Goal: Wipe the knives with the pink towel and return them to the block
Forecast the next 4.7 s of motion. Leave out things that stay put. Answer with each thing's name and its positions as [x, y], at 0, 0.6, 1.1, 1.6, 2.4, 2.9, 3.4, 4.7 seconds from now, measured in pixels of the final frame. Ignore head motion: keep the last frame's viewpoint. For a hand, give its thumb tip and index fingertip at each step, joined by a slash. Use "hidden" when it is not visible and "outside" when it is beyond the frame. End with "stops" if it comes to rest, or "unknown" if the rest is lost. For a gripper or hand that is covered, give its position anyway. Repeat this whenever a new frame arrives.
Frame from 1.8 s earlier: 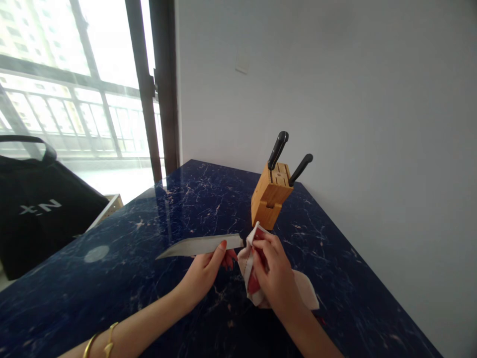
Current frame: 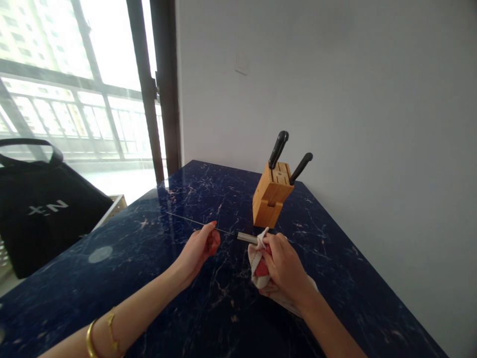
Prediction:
large knife with steel and black handle: [216, 229] [222, 215] [213, 221] [216, 228] [222, 235] [221, 234] [221, 233] [222, 238]
pink patterned towel: [263, 271] [274, 279] [273, 280] [258, 275] [256, 278] stops
left hand: [216, 223]/[218, 243] [226, 227]/[228, 216] [218, 223]/[218, 221] [229, 234]/[228, 230] [235, 243]/[235, 242] [235, 242]/[234, 241] [235, 243]/[236, 242] [237, 245]/[239, 240]
right hand: [265, 247]/[261, 247] [266, 246]/[268, 245] [264, 247]/[267, 246] [255, 244]/[251, 241] [252, 246]/[247, 245] [249, 247]/[245, 243] [252, 245]/[247, 244] [253, 247]/[248, 245]

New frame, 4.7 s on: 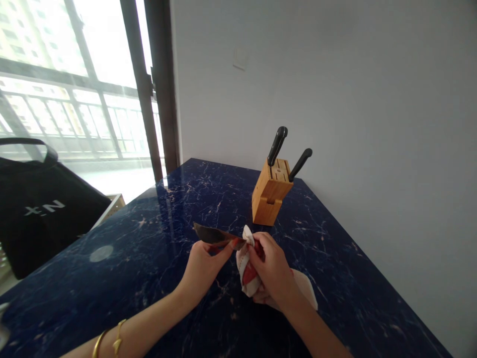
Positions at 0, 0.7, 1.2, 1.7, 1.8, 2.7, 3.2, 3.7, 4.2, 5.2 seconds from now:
large knife with steel and black handle: [221, 237] [222, 237] [221, 233] [216, 228] [216, 227] [221, 231] [219, 231] [219, 233] [217, 227] [219, 230]
left hand: [236, 244]/[238, 238] [236, 244]/[238, 237] [236, 241]/[238, 236] [230, 234]/[232, 232] [229, 234]/[232, 231] [234, 241]/[238, 237] [234, 242]/[238, 238] [236, 243]/[240, 240] [228, 234]/[230, 230] [232, 239]/[236, 236]

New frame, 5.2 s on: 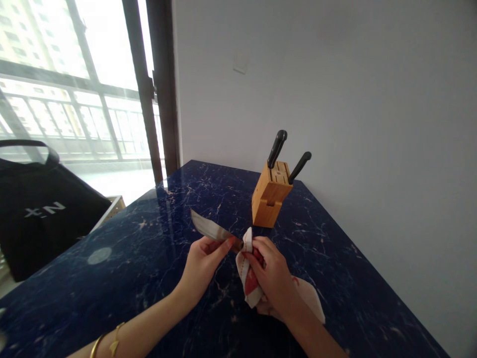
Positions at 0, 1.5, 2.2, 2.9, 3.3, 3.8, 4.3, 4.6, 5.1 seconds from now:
large knife with steel and black handle: [220, 233] [212, 226] [210, 224] [213, 226] [213, 227] [217, 228] [219, 233] [222, 237] [220, 231]
pink patterned towel: [256, 281] [260, 278] [269, 277] [268, 275] [261, 273] [263, 273] [257, 277] stops
left hand: [233, 241]/[236, 239] [220, 228]/[221, 227] [213, 223]/[214, 224] [218, 226]/[220, 226] [219, 227]/[221, 228] [225, 232]/[227, 232] [230, 237]/[233, 237] [236, 243]/[239, 242] [230, 237]/[232, 235]
right hand: [251, 252]/[244, 248] [256, 247]/[249, 243] [268, 238]/[264, 238] [267, 239]/[262, 238] [261, 243]/[253, 239] [261, 242]/[252, 240] [256, 246]/[247, 243] stops

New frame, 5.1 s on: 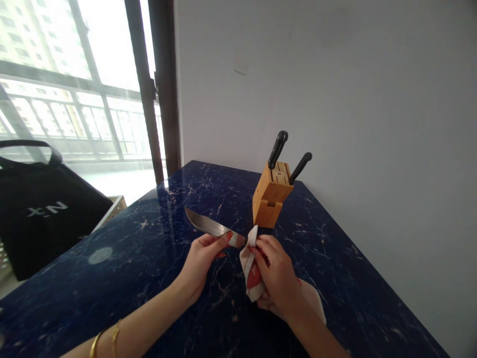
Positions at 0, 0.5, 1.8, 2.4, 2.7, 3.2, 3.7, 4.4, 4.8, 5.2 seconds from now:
large knife with steel and black handle: [221, 231] [216, 225] [206, 217] [219, 227] [223, 234] [303, 192] [333, 158] [315, 151] [301, 150] [293, 169]
pink patterned towel: [258, 277] [262, 276] [265, 278] [271, 279] stops
left hand: [231, 236]/[233, 235] [222, 227]/[223, 227] [204, 216]/[204, 215] [214, 223]/[215, 222] [218, 228]/[219, 227] [217, 226]/[222, 235] [219, 228]/[220, 240] stops
right hand: [256, 246]/[249, 243] [261, 242]/[253, 239] [263, 239]/[259, 233] [260, 243]/[258, 229] [255, 255]/[250, 244] [339, 186]/[349, 193] [373, 140]/[380, 143] [330, 123]/[337, 135] [291, 137]/[307, 142] [281, 162]/[292, 163]

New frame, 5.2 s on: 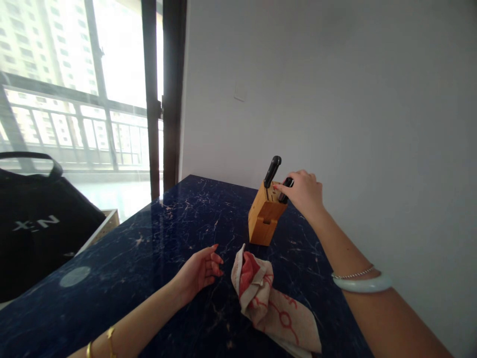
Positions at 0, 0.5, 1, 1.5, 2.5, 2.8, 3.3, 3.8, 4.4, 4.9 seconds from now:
pink patterned towel: [268, 300] [268, 300] [268, 300] [268, 300] [268, 300] [264, 279] [276, 263] [286, 267] [283, 269] [280, 268]
small black-handled knife: [294, 185] [296, 182] [301, 173] [338, 172] [225, 250] [214, 244] [219, 248] [238, 267] [234, 270] [227, 260]
left hand: [217, 246]/[220, 261] [218, 247]/[222, 262] [219, 247]/[224, 263] [225, 253]/[228, 270] [228, 255]/[238, 255] [219, 245]/[226, 250] [223, 251]/[229, 258] [234, 272]/[235, 294] [231, 268]/[228, 293] [225, 264]/[222, 280]
right hand: [276, 183]/[285, 184] [289, 185]/[294, 182] [299, 176]/[299, 171] [347, 176]/[350, 170] [239, 278]/[238, 256] [251, 300]/[246, 283] [272, 274]/[268, 263] [259, 260]/[261, 263] [255, 263]/[250, 258] [266, 257]/[266, 253]

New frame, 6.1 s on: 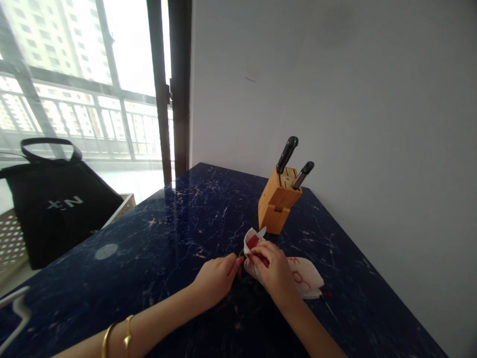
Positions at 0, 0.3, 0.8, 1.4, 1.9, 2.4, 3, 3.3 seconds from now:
pink patterned towel: [289, 268] [289, 269] [291, 273] [294, 274] [292, 275] [292, 274] [292, 274] [305, 275]
small black-handled knife: [243, 254] [243, 255] [245, 258] [247, 259] [244, 253] [245, 255] [244, 257] [249, 262]
left hand: [240, 259]/[237, 274] [240, 262]/[237, 273] [243, 265]/[237, 274] [244, 266]/[238, 275] [242, 264]/[237, 272] [242, 264]/[237, 273] [243, 266]/[238, 275] [246, 268]/[240, 280]
right hand: [253, 255]/[249, 254] [254, 254]/[248, 253] [255, 254]/[249, 253] [257, 257]/[251, 256] [256, 256]/[249, 255] [257, 255]/[250, 253] [256, 254]/[249, 252] [271, 243]/[267, 243]

